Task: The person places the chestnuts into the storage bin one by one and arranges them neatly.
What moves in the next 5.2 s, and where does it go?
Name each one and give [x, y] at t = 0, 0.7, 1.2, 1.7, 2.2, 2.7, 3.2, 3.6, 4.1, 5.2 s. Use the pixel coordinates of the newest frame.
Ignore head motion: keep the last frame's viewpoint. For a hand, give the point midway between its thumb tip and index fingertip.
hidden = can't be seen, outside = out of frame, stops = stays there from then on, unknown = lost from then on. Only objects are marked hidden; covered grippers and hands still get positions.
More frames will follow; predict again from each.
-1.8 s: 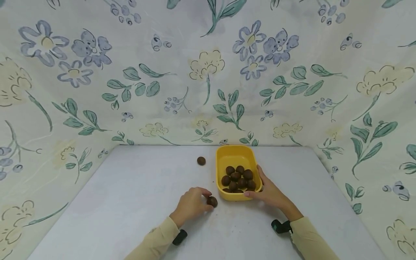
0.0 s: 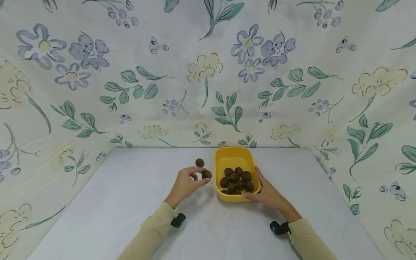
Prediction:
round brown chestnut: [207, 175] [216, 166] [221, 168] [222, 172] [223, 172] [223, 173] [227, 176] stops
left hand: [198, 174] [207, 166] [211, 168] [212, 173] [212, 174] [213, 175] [213, 177] [213, 171] [193, 150] [190, 159]

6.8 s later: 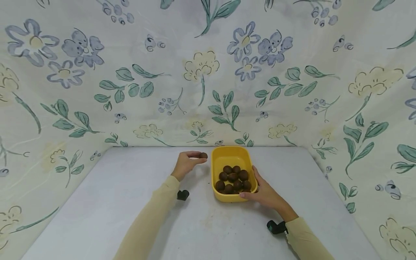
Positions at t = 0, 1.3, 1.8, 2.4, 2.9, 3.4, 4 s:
round brown chestnut: [203, 156] [218, 159] [218, 164] [219, 167] [219, 169] stops
left hand: [194, 156] [207, 159] [209, 164] [208, 168] stops

